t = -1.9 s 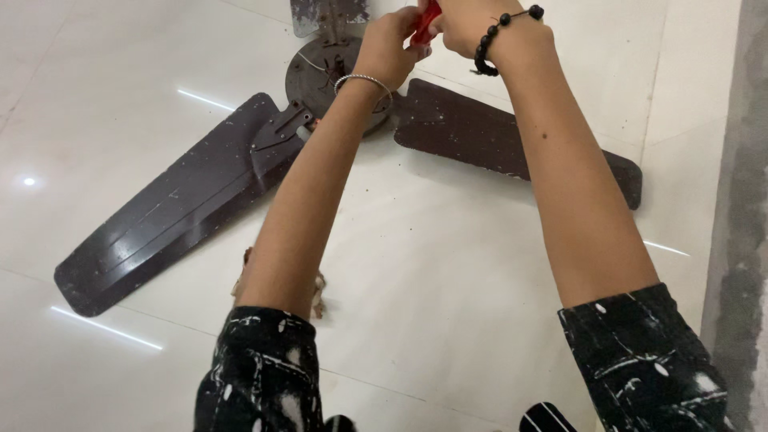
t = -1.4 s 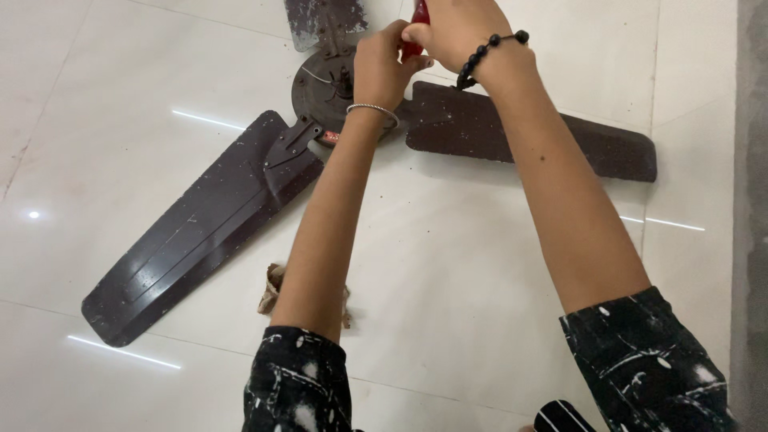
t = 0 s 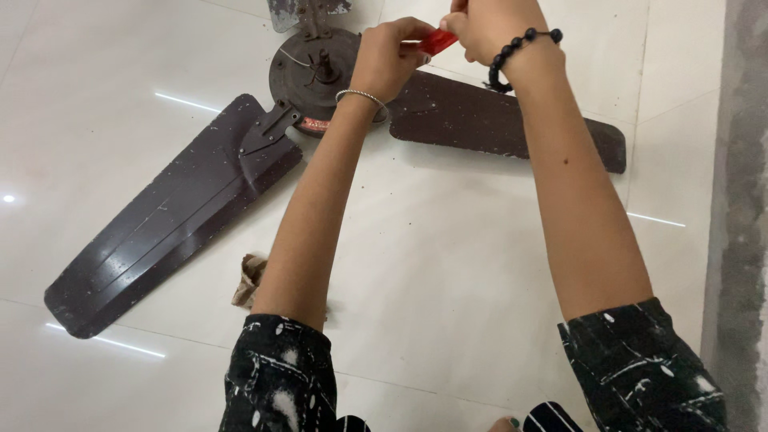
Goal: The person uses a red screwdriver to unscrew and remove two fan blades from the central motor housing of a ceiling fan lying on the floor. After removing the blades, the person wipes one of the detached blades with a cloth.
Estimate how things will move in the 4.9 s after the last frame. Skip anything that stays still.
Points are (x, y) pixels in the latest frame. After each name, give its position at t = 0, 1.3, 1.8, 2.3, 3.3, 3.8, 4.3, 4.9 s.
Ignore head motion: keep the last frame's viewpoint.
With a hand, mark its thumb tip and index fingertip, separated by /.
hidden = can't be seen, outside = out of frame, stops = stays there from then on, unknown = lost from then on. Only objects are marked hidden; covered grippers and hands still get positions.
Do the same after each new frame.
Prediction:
red-handled screwdriver: (432, 44) (436, 31) (436, 23) (433, 27) (437, 42) (433, 40) (430, 35) (429, 34)
left hand: (425, 57)/(430, 33) (424, 51)/(426, 16) (440, 35)/(437, 13) (433, 41)/(435, 19) (439, 66)/(422, 37) (433, 60)/(426, 32) stops
right hand: (448, 21)/(459, 29) (463, 6)/(468, 19) (460, 2)/(465, 13) (442, 13)/(436, 7) (444, 17)/(460, 36) (452, 21)/(452, 25) (432, 28)/(437, 25) (441, 15)/(445, 26)

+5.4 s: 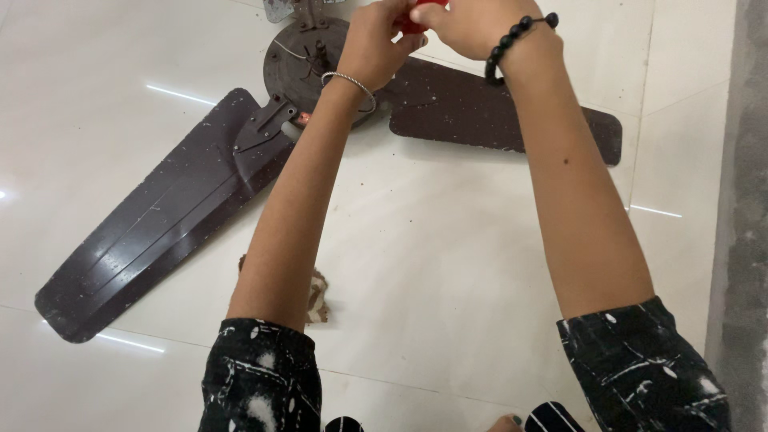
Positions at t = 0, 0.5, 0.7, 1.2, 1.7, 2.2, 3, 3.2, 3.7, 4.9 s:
red-handled screwdriver: (414, 23) (429, 30) (440, 47) (397, 194) (392, 206) stops
glossy dark brown fan blade: (163, 216) (163, 216) (163, 216) (163, 216) (163, 216) (166, 221) (157, 254) (153, 260) (125, 279) (123, 281)
left hand: (425, 38)/(423, 11) (431, 48)/(429, 22) (440, 68)/(439, 43) (386, 199)/(389, 194) (361, 175)/(362, 160) (313, 149)/(282, 110) (320, 163)/(299, 143) (317, 162)/(298, 139) (282, 178)/(265, 163) (320, 179)/(318, 165)
right hand: (437, 8)/(446, 11) (443, 27)/(451, 8) (463, 41)/(463, 30) (403, 109)/(412, 110) (403, 92)/(402, 86) (413, 95)/(407, 89) (335, 154)/(330, 142) (310, 134)/(305, 122) (303, 160)/(305, 156) (342, 173)/(351, 138)

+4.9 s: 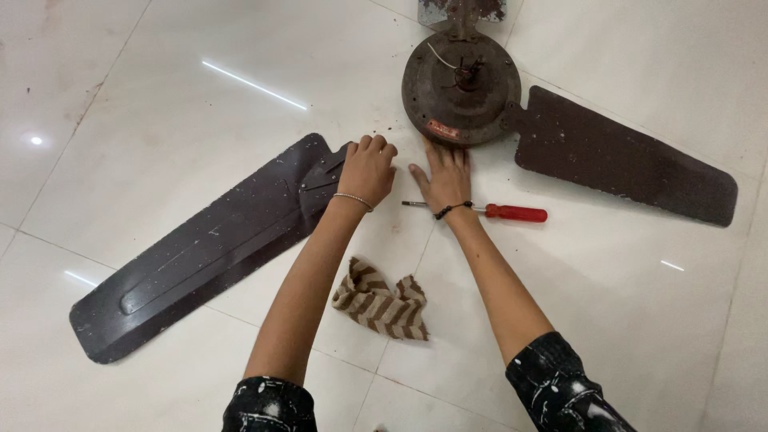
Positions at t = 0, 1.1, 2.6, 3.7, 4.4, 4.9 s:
red-handled screwdriver: (485, 210) (485, 210) (622, 153) (576, 125) (574, 126) (555, 99)
glossy dark brown fan blade: (216, 248) (223, 272) stops
dark brown fan blade: (623, 157) (666, 194) (739, 280) stops
round fan motor housing with chipped blade: (461, 88) (465, 89) (454, 97) (449, 91) (440, 83) (442, 107)
left hand: (390, 170)/(391, 156) (439, 129)/(439, 142) (412, 146)/(452, 108) (425, 115)/(443, 90) (386, 101)/(393, 83) (475, 86)/(487, 49)
right hand: (412, 166)/(427, 132) (563, 135)/(577, 102) (586, 142)/(588, 130) (560, 109)/(558, 96) (553, 107)/(556, 100) (535, 69)/(559, 61)

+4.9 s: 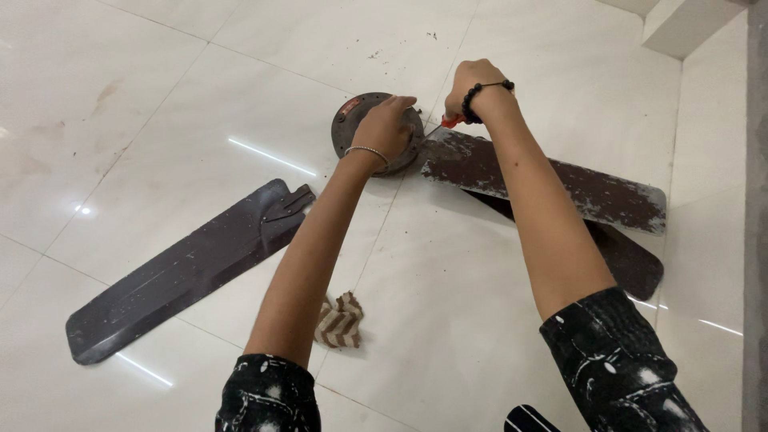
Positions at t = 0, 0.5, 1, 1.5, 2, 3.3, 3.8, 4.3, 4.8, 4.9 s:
red-handled screwdriver: (446, 121) (430, 107) (424, 92) (422, 75) (423, 89) (423, 102) (425, 96) (428, 97) (427, 94) (426, 102)
left hand: (404, 129)/(411, 103) (424, 120)/(436, 85) (435, 113)/(430, 74) (419, 100)/(415, 73) (422, 105)/(424, 90) (430, 121)/(423, 99) (432, 107)/(421, 94) (435, 104)/(432, 83) (428, 105)/(428, 91) (436, 110)/(427, 94)
right hand: (450, 118)/(466, 111) (436, 123)/(443, 105) (429, 97)/(441, 91) (412, 75)/(435, 78) (416, 83)/(439, 86) (435, 98)/(430, 88) (428, 84)/(435, 76) (439, 85)/(429, 81) (429, 92)/(433, 77) (432, 88)/(446, 88)

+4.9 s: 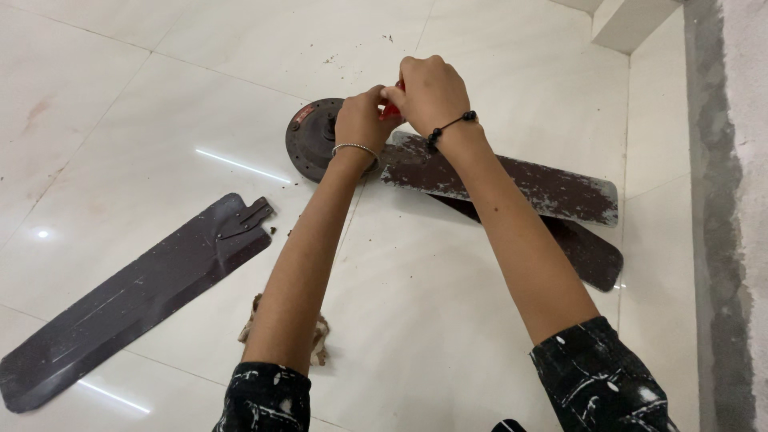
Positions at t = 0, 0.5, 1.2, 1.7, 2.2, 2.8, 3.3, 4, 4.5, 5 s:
red-handled screwdriver: (391, 108) (388, 101) (394, 104) (403, 100) (401, 111) (396, 107) (398, 113) (404, 188) (403, 254) (381, 255)
left hand: (401, 116)/(391, 100) (394, 110)/(387, 97) (396, 121)/(390, 110) (405, 112)/(402, 99) (409, 120)/(403, 106) (406, 120)/(402, 101) (405, 126)/(401, 114) (407, 197)/(402, 183) (406, 248)/(404, 238) (356, 206)/(353, 187)
right hand: (395, 95)/(409, 94) (392, 95)/(383, 84) (397, 116)/(391, 94) (400, 111)/(397, 102) (404, 103)/(423, 101) (411, 103)/(400, 96) (415, 111)/(404, 106) (430, 183)/(426, 175) (418, 232)/(421, 231) (384, 159)/(389, 154)

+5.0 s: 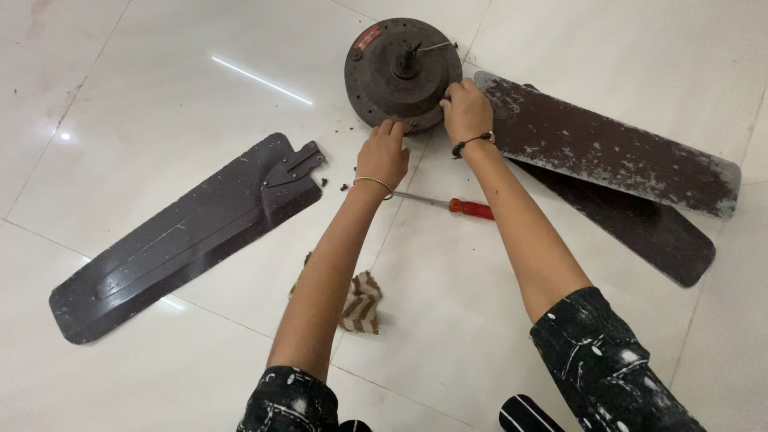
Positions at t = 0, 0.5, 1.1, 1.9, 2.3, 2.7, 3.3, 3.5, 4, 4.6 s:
red-handled screwdriver: (451, 205) (451, 205) (451, 205) (451, 205) (451, 205) (451, 205) (430, 204) (449, 201) (518, 38) (522, 29)
small dark screw: (446, 98) (369, 175) (356, 187) (356, 187) (356, 187) (356, 187) hidden hidden hidden hidden
small dark screw: (456, 44) (456, 44) (456, 44) (480, 42) (380, 158) (351, 171) hidden hidden hidden hidden
left hand: (407, 151)/(407, 129) (338, 149)/(341, 140) (407, 200)/(389, 151) (404, 186)/(394, 153) (332, 168)/(330, 162) (323, 182)/(323, 173) (368, 171)/(374, 166) (399, 147)/(406, 142) (479, 73)/(497, 39) (475, 68)/(493, 35)
right hand: (443, 100)/(449, 94) (382, 174)/(375, 174) (480, 64)/(474, 58) (481, 47)/(476, 43) (385, 163)/(380, 160) (355, 174)/(354, 175) (463, 210)/(449, 198) (479, 208)/(471, 192) (522, 38)/(541, 19) (516, 29)/(533, 10)

